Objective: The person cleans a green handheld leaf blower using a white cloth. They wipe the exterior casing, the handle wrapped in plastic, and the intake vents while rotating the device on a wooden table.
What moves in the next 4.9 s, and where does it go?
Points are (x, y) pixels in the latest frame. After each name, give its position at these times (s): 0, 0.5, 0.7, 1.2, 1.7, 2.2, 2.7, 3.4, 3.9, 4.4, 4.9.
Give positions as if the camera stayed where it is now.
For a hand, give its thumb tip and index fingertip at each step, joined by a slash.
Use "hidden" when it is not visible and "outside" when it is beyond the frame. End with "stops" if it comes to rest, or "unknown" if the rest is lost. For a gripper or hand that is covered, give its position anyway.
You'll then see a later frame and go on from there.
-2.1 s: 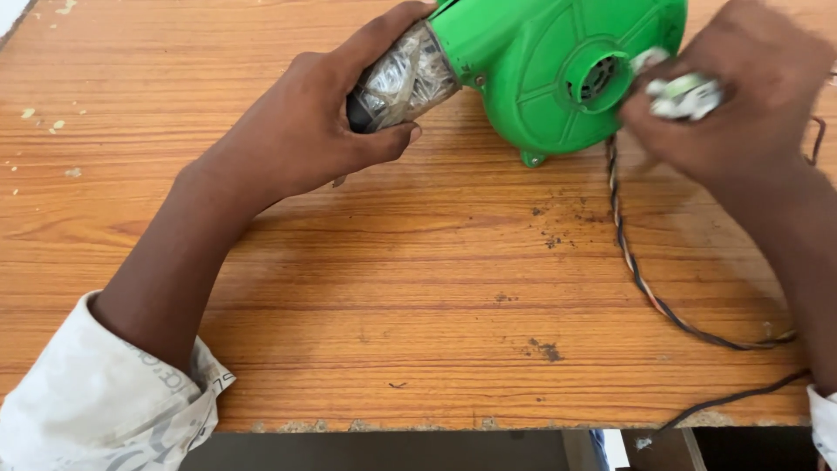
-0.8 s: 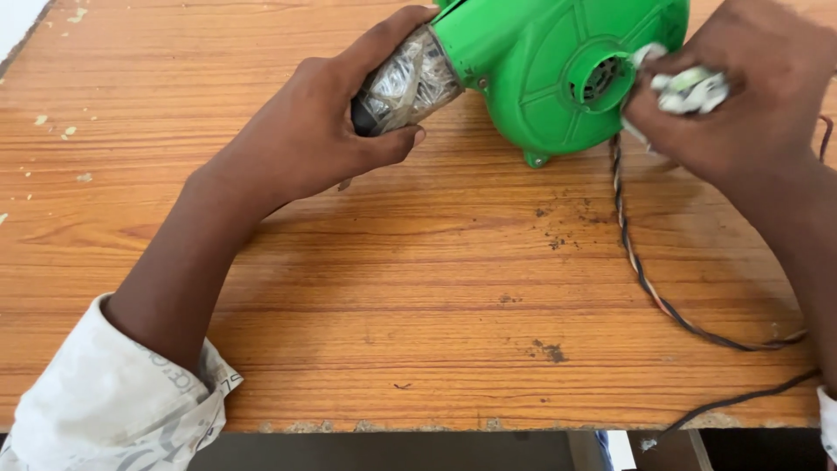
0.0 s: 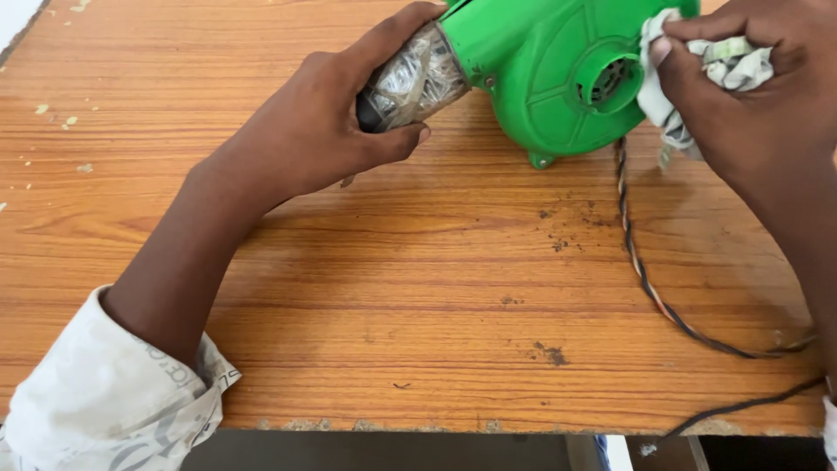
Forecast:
green leaf blower with black nozzle: (545, 62) (533, 75) (530, 73) (532, 72) (533, 73) (534, 73) (536, 73) (539, 73) (538, 72) (537, 72) (556, 84)
white cloth: (717, 68) (699, 92) (733, 59) (725, 72) (710, 91) (676, 120) (649, 146) (623, 174) (678, 127) (728, 72) (722, 52)
left hand: (418, 137)/outside (424, 148)/(419, 22) (444, 137)/(424, 16) (442, 131)/(431, 8) (443, 133)/(433, 14) (442, 132)/(430, 13) (441, 133)/(432, 13) (442, 132)/(433, 12) (446, 130)/(432, 9) (436, 133)/(434, 8) (457, 158)/(461, 30)
right hand: (678, 66)/(681, 58) (637, 74)/(647, 62) (696, 73)/(687, 50) (678, 89)/(678, 63) (645, 106)/(659, 91) (638, 108)/(665, 98) (609, 128)/(636, 119) (592, 151)/(620, 151) (620, 115)/(647, 113) (737, 56)/(732, 75) (722, 81)/(755, 82)

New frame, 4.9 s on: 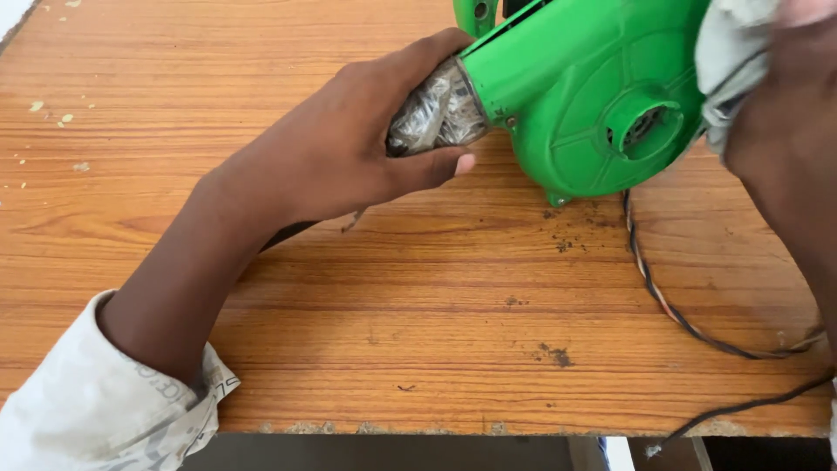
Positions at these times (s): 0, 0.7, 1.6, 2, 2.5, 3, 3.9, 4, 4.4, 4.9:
green leaf blower with black nozzle: (569, 92) (555, 111) (553, 114) (556, 102) (565, 93) stops
white cloth: (732, 59) (666, 37) (614, 37) (656, 34) (719, 40) (661, 43) (651, 36) (749, 29) (627, 47) (788, 37)
right hand: (732, 88)/(765, 90) (718, 85)/(719, 24) (673, 88)/(648, 13) (666, 81)/(697, 25) (661, 85)/(664, 64) (670, 87)/(628, 30) (700, 83)/(676, 55) (720, 69)/(705, 47) (685, 68)/(659, 43) (723, 68)/(703, 73)

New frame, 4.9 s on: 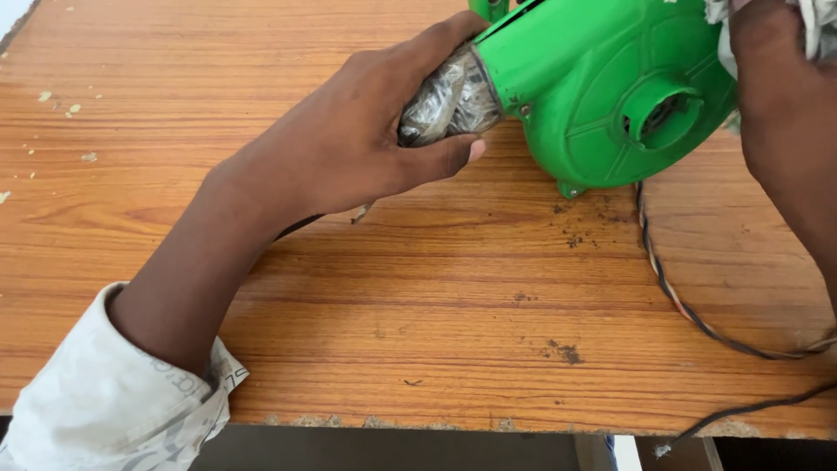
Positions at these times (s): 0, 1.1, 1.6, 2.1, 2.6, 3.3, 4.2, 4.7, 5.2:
green leaf blower with black nozzle: (573, 85) (538, 78) (559, 85) (549, 84) (503, 74) (538, 83) (554, 74) (545, 68) (566, 87)
white cloth: (811, 24) (624, 131) (703, 55) (680, 69) (595, 99) (632, 157) (587, 200) (577, 194) (713, 62)
right hand: (740, 57)/(718, 63) (609, 167)/(584, 145) (629, 98)/(645, 67) (629, 109)/(658, 66) (570, 204)/(559, 117) (607, 189)/(594, 96) (564, 179)/(560, 155) (559, 183)/(557, 152) (668, 73)/(674, 82)

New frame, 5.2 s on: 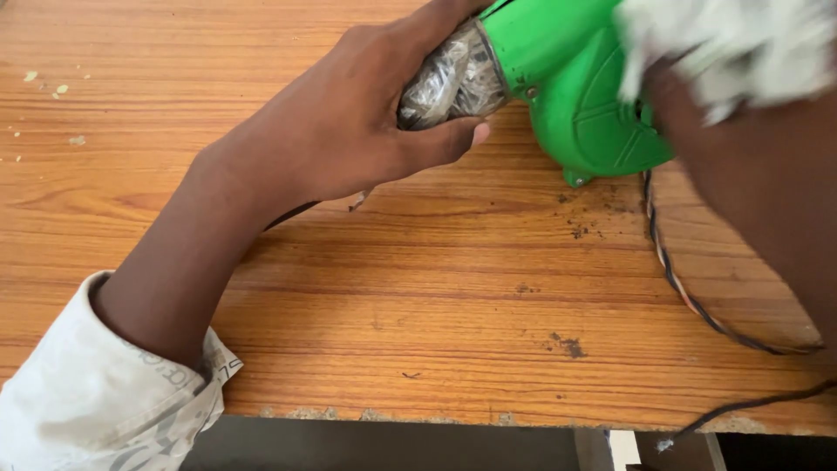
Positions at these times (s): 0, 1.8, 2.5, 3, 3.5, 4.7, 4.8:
green leaf blower with black nozzle: (573, 68) (595, 65) (597, 52) (564, 58) (568, 55) (580, 55) (586, 52)
white cloth: (726, 46) (764, 16) outside outside outside outside outside
left hand: (479, 130)/outside (490, 135)/outside (479, 128)/outside (435, 122)/outside (444, 121)/outside (459, 122)/outside (468, 124)/outside
right hand: (678, 57)/(684, 68) (783, 10)/(764, 12) outside (780, 14)/outside (768, 14)/outside (754, 29)/(750, 5) (739, 46)/outside

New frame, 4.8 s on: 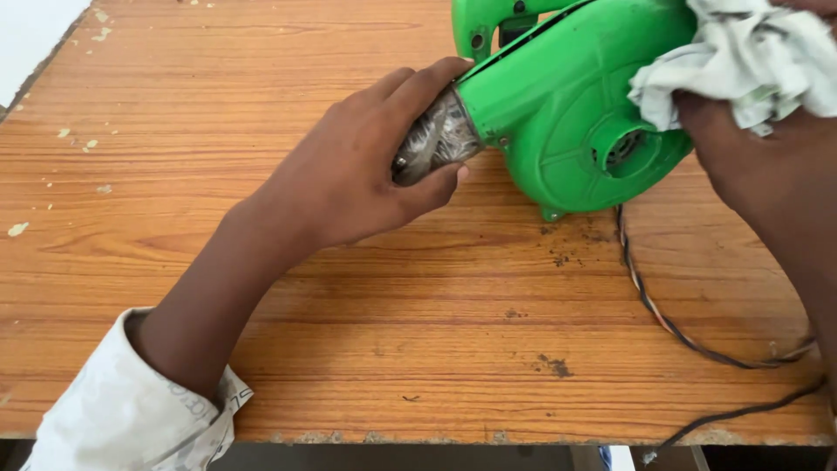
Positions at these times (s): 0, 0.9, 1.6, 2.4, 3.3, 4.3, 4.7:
green leaf blower with black nozzle: (555, 114) (572, 105) (570, 97) (555, 95) (511, 96) (521, 100) (552, 104)
white cloth: (739, 63) (741, 47) (729, 53) (665, 85) (593, 161) (619, 149) (715, 58)
left hand: (455, 174)/(463, 53) (481, 214)/(504, 74) (479, 214)/(506, 67) (478, 212)/(499, 61) stops
right hand: (692, 103)/(715, 62) (681, 73)/(688, 48) (677, 89)/(697, 43) (609, 113)/(664, 11) (532, 162)/(558, 111) (542, 160)/(573, 111) (694, 79)/(671, 77)

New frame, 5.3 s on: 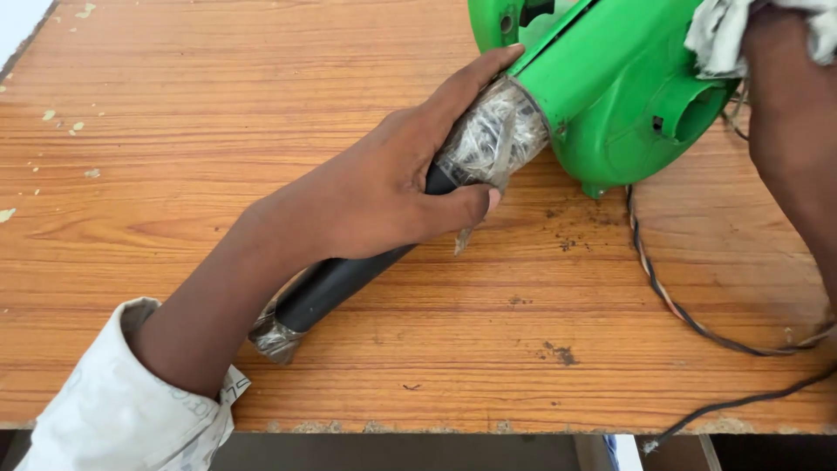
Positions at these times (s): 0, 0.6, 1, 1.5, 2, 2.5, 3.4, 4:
green leaf blower with black nozzle: (582, 84) (587, 85) (558, 38) (566, 76) (577, 78) (583, 32) (575, 78) (568, 72)
white cloth: (732, 26) (756, 49) (598, 160) (653, 106) (661, 119) (609, 158) (663, 102) (661, 115)
left hand: (486, 199)/(512, 36) (490, 207)/(515, 38) (491, 212)/(509, 52) (608, 426)/(668, 391) unknown
right hand: (745, 35)/(716, 44) (699, 71)/(687, 64) (566, 147)/(587, 105) (594, 118)/(648, 52) (592, 138)/(647, 77) (560, 166)/(603, 92) (613, 121)/(655, 49) (608, 113)/(657, 48)

